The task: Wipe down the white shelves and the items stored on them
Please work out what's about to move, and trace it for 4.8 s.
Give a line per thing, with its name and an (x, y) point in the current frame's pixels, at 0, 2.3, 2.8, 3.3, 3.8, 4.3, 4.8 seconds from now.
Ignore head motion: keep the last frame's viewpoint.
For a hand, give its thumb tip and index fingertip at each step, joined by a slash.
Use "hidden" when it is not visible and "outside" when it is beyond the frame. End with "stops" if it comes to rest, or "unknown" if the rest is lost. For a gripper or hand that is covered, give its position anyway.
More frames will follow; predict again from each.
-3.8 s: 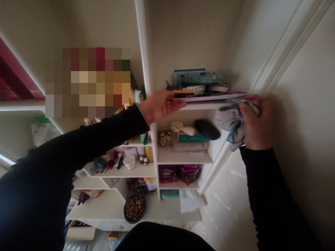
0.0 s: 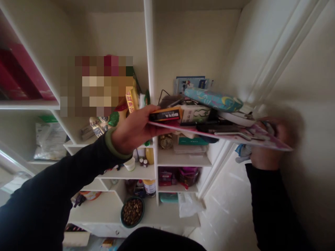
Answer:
grey cloth with blue trim: (244, 151) hidden hidden (233, 228) (221, 223) (231, 241) outside
pink folder piled with a glasses case and small items: (212, 117) (190, 154) (187, 162) (184, 170) (181, 177) (184, 184) (185, 184)
long clear plastic case: hidden hidden hidden (206, 199) (194, 201) (197, 211) (195, 211)
left hand: (159, 108)/(169, 103) (160, 165)/(161, 153) unknown

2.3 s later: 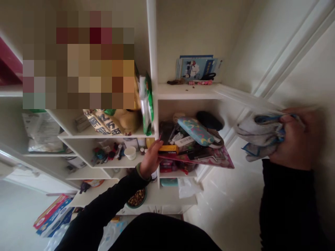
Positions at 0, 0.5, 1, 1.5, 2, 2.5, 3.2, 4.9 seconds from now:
grey cloth with blue trim: hidden hidden (234, 210) (222, 205) (230, 219) (234, 238) (219, 243) (159, 223)
pink folder piled with a glasses case and small items: (193, 143) (189, 151) (186, 158) (183, 165) (186, 172) (186, 172) (189, 187) (138, 200)
long clear plastic case: hidden hidden (209, 185) (196, 186) (199, 195) (197, 195) (198, 210) (146, 212)

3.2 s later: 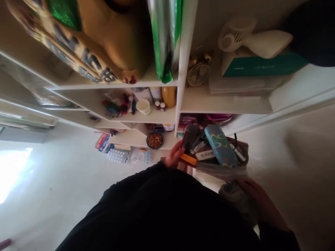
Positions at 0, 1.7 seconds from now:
grey cloth with blue trim: (236, 198) (174, 162)
pink folder piled with a glasses case and small items: (212, 149) (156, 146)
long clear plastic case: (219, 172) (163, 155)
left hand: (184, 148)/(186, 141) (146, 154)/(147, 151)
right hand: (235, 178)/(232, 181) (168, 152)/(169, 151)

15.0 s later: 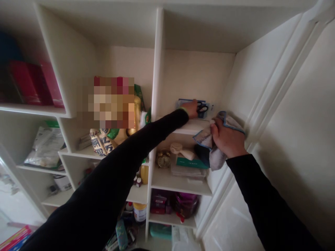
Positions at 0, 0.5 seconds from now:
black-handled scissors and small stationery: (202, 109) (193, 91)
left hand: (196, 114)/(197, 106) (207, 88)/(202, 90)

